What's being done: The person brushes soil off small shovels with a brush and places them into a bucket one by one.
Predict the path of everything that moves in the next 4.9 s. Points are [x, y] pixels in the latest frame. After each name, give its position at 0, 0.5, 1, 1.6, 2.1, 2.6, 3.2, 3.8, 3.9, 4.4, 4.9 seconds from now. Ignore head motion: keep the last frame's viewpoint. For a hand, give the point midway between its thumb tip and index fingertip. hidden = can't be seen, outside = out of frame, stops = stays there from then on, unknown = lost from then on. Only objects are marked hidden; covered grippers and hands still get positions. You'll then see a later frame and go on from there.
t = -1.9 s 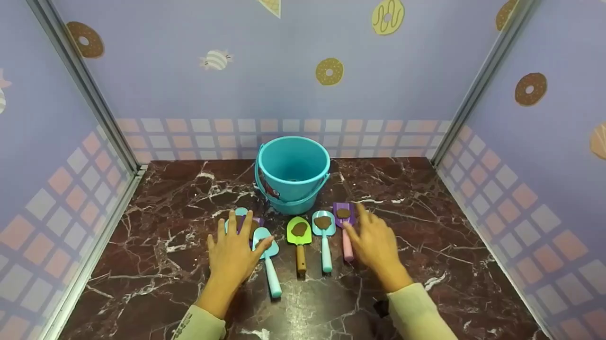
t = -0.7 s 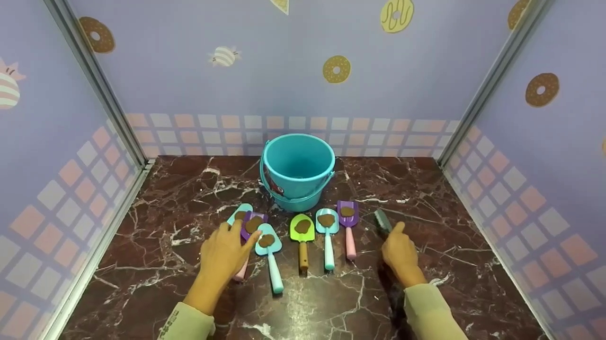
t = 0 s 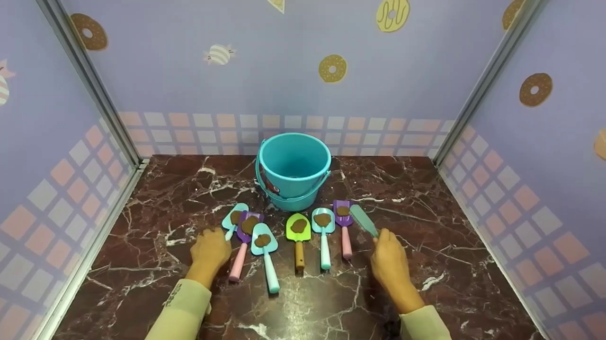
teal scrubbing brush: [367, 224] [364, 222] [355, 219] [315, 225] [311, 230] [316, 224] [319, 225] [315, 230] [320, 226] [321, 230] [333, 222]
light blue toy shovel: [232, 225] [228, 224] [229, 213] [292, 226] [296, 231] [297, 237] [299, 241] stops
brown soil clump: [236, 217] [232, 217] [233, 206] [296, 223] [300, 225] [303, 228] hidden hidden hidden [314, 224] [325, 239]
left hand: [220, 232] [217, 235] [216, 227] [272, 234] [281, 239] [281, 242] [281, 246] [284, 247] stops
right hand: [375, 234] [371, 233] [363, 231] [325, 231] [320, 232] [324, 230] [326, 230] [326, 232] [328, 231] [321, 240] [341, 227]

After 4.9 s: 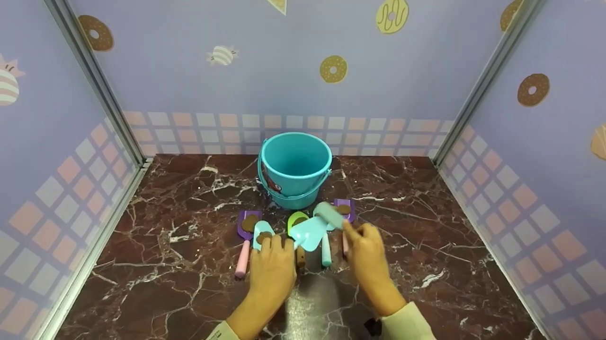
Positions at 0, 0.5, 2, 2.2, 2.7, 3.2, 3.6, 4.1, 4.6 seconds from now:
teal scrubbing brush: [333, 218] [343, 216] [310, 232] [308, 231] [316, 222] [332, 209] [317, 220] [342, 207] [349, 217]
light blue toy shovel: [302, 238] [298, 235] [292, 241] [291, 240] [293, 234] [295, 231] [295, 232] [293, 227] [287, 158]
brown soil clump: [326, 235] [336, 250] stops
left hand: [285, 246] [281, 240] [288, 241] [287, 241] [287, 239] [289, 238] [290, 240] [289, 230] [274, 169]
right hand: [342, 223] [352, 224] [323, 238] [321, 238] [328, 228] [341, 218] [330, 227] [350, 218] [358, 227]

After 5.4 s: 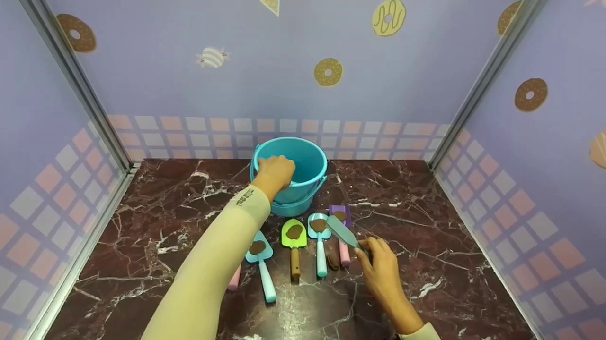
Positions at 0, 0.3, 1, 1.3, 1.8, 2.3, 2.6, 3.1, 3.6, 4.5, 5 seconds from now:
teal scrubbing brush: [344, 232] [345, 233] [338, 236] [334, 238] [333, 238] [332, 239] [332, 240] [326, 240] [297, 249] [298, 254] [307, 241]
purple shovel with pink handle: [235, 279] [235, 279] [235, 279] [235, 279] [235, 279] [240, 249] [238, 249] [247, 251] [291, 271] [291, 280] [280, 304]
brown soil clump: hidden hidden hidden hidden hidden [242, 233] [242, 233] [255, 227] [297, 234] [296, 238] hidden
left hand: [284, 173] [285, 174] [282, 202] [271, 229] [244, 237] [233, 251] [230, 250] [237, 240] [271, 249] [272, 257] [272, 261]
right hand: [353, 243] [354, 243] [348, 246] [344, 249] [342, 248] [341, 250] [341, 251] [336, 249] [309, 256] [312, 258] [319, 250]

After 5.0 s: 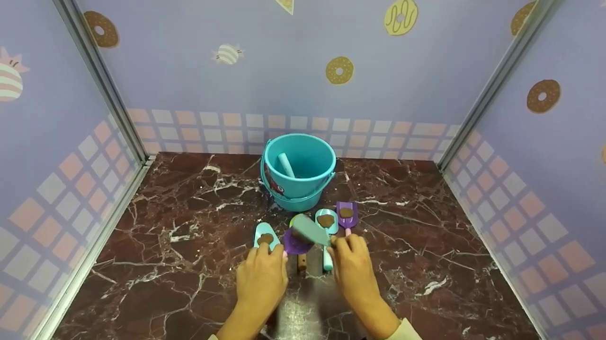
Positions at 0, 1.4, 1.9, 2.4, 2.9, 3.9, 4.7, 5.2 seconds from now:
teal scrubbing brush: [314, 232] [324, 226] [317, 231] [304, 248] [337, 219] [309, 241] [336, 220] [319, 228]
purple shovel with pink handle: [293, 246] [292, 246] [293, 248] [302, 234] [294, 244] [305, 230] [289, 238] [284, 246]
brown soil clump: hidden hidden [302, 239] [302, 232] [323, 219] [364, 191] stops
right hand: [325, 242] [332, 237] [329, 240] [319, 251] [343, 231] [322, 247] [346, 229] [330, 237]

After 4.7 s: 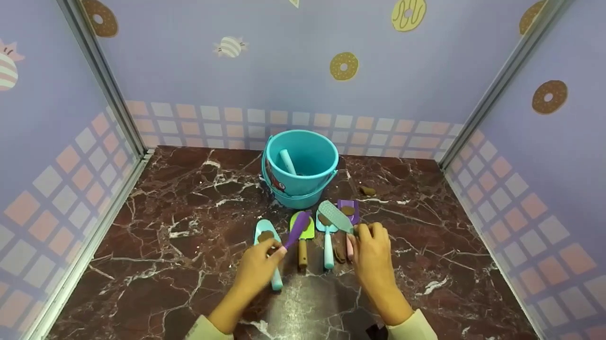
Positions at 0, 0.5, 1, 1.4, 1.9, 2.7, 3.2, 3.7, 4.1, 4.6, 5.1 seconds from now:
teal scrubbing brush: [339, 219] [322, 227] [308, 238] [332, 218] [320, 225] [329, 219] [310, 233] [337, 214] [343, 222] [347, 226] [349, 229]
purple shovel with pink handle: [293, 237] [287, 246] [289, 249] [294, 248] [291, 250] [294, 248] [292, 245] [293, 246] [288, 190] [297, 166] [294, 168]
left hand: [284, 246] [284, 247] [286, 249] [288, 253] [287, 252] [288, 251] [287, 247] [288, 248] [275, 199] [279, 159] [285, 161]
right hand: [349, 228] [333, 236] [322, 242] [341, 227] [330, 234] [338, 229] [323, 240] [346, 225] [352, 231] [357, 236] [359, 238]

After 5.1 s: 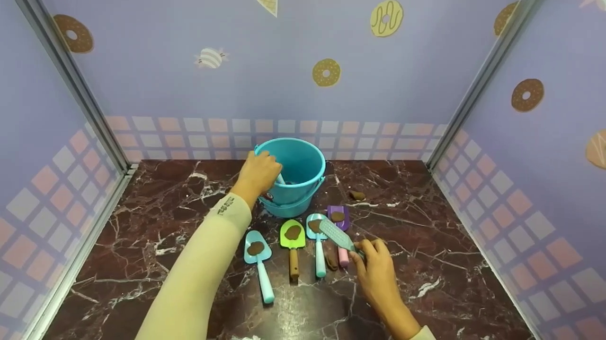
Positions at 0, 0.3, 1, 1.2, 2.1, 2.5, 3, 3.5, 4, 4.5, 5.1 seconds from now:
teal scrubbing brush: [339, 236] [339, 236] [331, 239] [329, 239] [332, 238] [325, 239] [305, 246] [295, 252] [307, 242] [296, 249] [308, 240]
light blue toy shovel: [260, 263] [260, 263] [260, 263] [260, 263] [257, 265] [263, 262] [273, 273] [274, 284] [285, 280] [290, 268] [285, 272]
left hand: [271, 171] [271, 171] [251, 224] [257, 260] [249, 263] [251, 251] [258, 251] [261, 262] [266, 256] [264, 259] [266, 265]
right hand: [349, 245] [348, 245] [342, 248] [339, 249] [343, 247] [337, 249] [319, 253] [308, 260] [320, 250] [311, 254] [320, 247]

